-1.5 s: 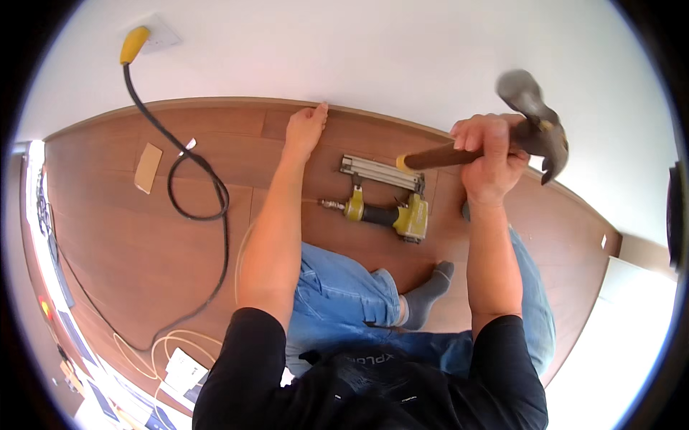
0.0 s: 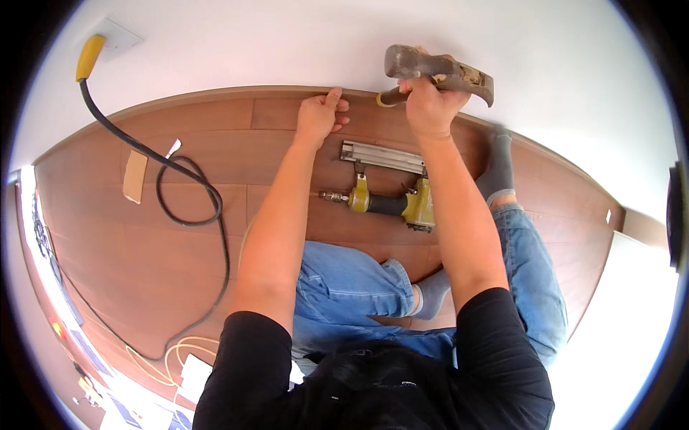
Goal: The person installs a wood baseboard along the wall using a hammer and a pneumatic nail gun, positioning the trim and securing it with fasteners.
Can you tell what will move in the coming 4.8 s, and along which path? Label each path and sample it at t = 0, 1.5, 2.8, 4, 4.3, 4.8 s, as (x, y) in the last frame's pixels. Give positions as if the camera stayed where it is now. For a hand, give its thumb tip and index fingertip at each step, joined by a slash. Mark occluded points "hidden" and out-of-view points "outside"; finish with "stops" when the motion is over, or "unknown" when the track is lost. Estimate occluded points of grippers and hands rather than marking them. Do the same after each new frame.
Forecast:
claw hammer with wooden handle: (428, 77) (458, 197) (453, 196) (453, 196) (450, 192) (480, 150)
yellow-green pneumatic nail gun: (390, 193) (390, 193) (399, 186) (382, 205) stops
beige air hose: (188, 344) (188, 344) (224, 281) (316, 230) stops
left hand: (339, 89)/(343, 105) (346, 90)/(357, 110) (342, 91)/(355, 107) (347, 102)/(341, 105) (339, 100)/(337, 103) (337, 104)/(335, 105)
right hand: (408, 72)/(411, 60) (459, 167)/(475, 164) (380, 194)/(396, 164) (408, 217)/(401, 192) (447, 185)/(471, 175) (473, 153)/(475, 143)

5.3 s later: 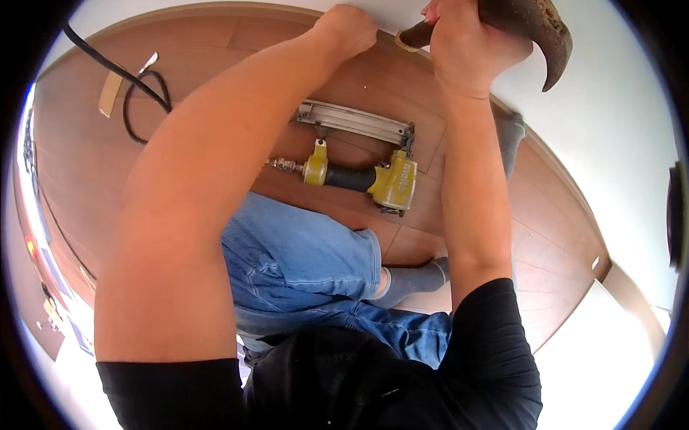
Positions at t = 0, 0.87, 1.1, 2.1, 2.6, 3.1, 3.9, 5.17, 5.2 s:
claw hammer with wooden handle: (490, 19) (532, 202) (514, 182) (521, 203) stops
yellow-green pneumatic nail gun: (355, 164) (355, 164) (355, 164) (363, 157) (471, 179) (340, 103) (309, 69) (297, 61) (300, 62)
beige air hose: (265, 171) (265, 171) (265, 171) (265, 171) (323, 320) (193, 254) (77, 256) (48, 255) (49, 251)
left hand: (344, 38)/(342, 41) (339, 33)/(337, 37) (318, 37)/(321, 37) (357, 39)/(353, 40) (354, 44)/(349, 45) (320, 37)/(318, 36) (324, 37)/(330, 31) (320, 42)/(321, 38) (318, 41)/(318, 38)
right hand: outside (527, 188)/(540, 188) (511, 181)/(524, 180) (387, 177)/(396, 143) (429, 205)/(454, 169) (336, 115)/(369, 88) (325, 101)/(351, 69) stops

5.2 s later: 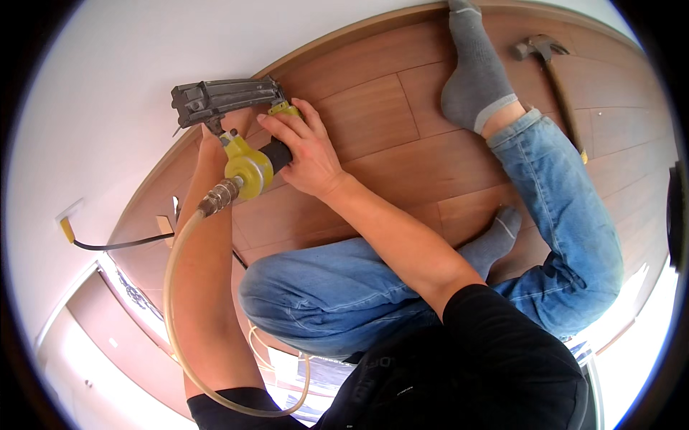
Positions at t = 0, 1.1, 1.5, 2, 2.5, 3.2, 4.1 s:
yellow-green pneumatic nail gun: (245, 140) (420, 169) (396, 130) (388, 112) (382, 138) (403, 179) (405, 200)
beige air hose: (178, 349) (261, 297) (261, 297) (257, 325) (252, 314) (311, 346) (311, 346)
left hand: (250, 109)/(251, 104) (254, 103)/(254, 101) (272, 333)/(273, 312) (281, 345)/(291, 322) (251, 294)/(249, 288) (303, 353)/(285, 356) (328, 288)/(307, 278)
right hand: (281, 153)/(262, 122) (460, 184)/(448, 147) (444, 137)/(418, 108) (435, 114)/(415, 87) (434, 133)/(412, 107) (464, 182)/(457, 154) (543, 307)/(570, 247)

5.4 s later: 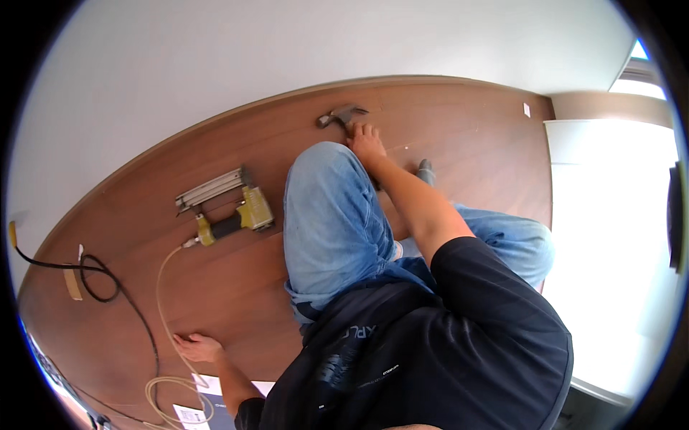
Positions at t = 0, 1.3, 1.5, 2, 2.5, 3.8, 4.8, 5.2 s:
claw hammer with wooden handle: (350, 129) (373, 134) (355, 122) (468, 153) (500, 173) (503, 96) (456, 136) (455, 130)
left hand: (188, 335)/(174, 336) (264, 311)/(246, 315) (254, 298)/(235, 302) (239, 285)/(224, 292) (364, 130)/(354, 123) (352, 111)/(343, 110) (364, 117)/(357, 117) (329, 161)/(318, 155)
right hand: (352, 141)/(357, 126) (357, 137)/(360, 124) (357, 133)/(351, 120) (453, 144)/(449, 139) (504, 169)/(501, 165) (491, 94)/(494, 94) (454, 139)/(456, 127) (454, 131)/(456, 119)

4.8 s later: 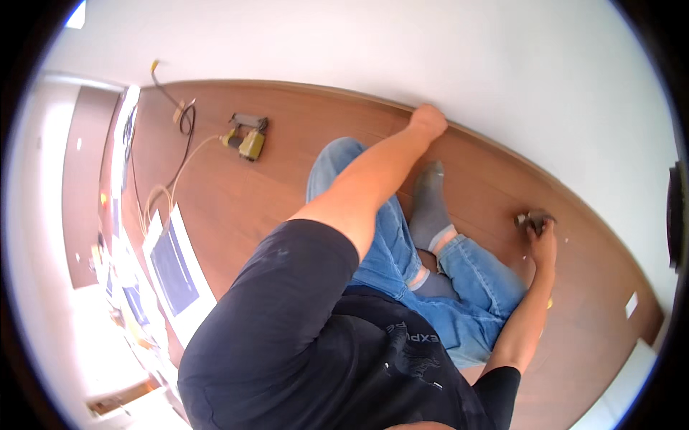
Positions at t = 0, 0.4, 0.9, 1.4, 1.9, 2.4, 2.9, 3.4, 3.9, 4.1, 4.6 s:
claw hammer with wooden handle: (536, 228) (545, 227) (544, 226) (526, 251) stops
long wooden baseboard: (458, 129) (458, 129) (458, 129) (458, 129) (458, 129) (458, 129) (468, 150) stops
left hand: (433, 125)/(431, 125) (358, 125)/(359, 119) (262, 91)/(259, 71) unknown
right hand: (531, 228)/(544, 219) (542, 227)/(556, 217) (544, 223)/(548, 218) (534, 205)/(544, 192) (468, 232)/(492, 214) (498, 219)/(506, 211) (540, 178)/(527, 182) stops

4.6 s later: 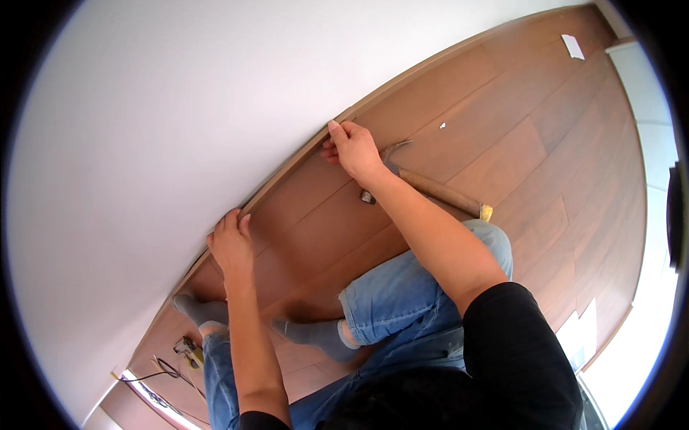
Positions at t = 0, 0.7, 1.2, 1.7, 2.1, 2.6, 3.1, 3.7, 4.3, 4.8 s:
long wooden baseboard: (285, 170) (284, 171) (282, 168) (285, 170) (282, 170) (283, 170) (283, 170) (282, 169) (286, 167) (255, 199)
left hand: (245, 216)/(236, 212) (243, 218)/(235, 214) (245, 214)/(237, 210) (247, 213)/(238, 211) (245, 214)/(235, 211) (245, 216)/(238, 213) (246, 215)/(237, 212) (245, 214)/(236, 211) (244, 216)/(236, 207) (223, 256)/(223, 253)

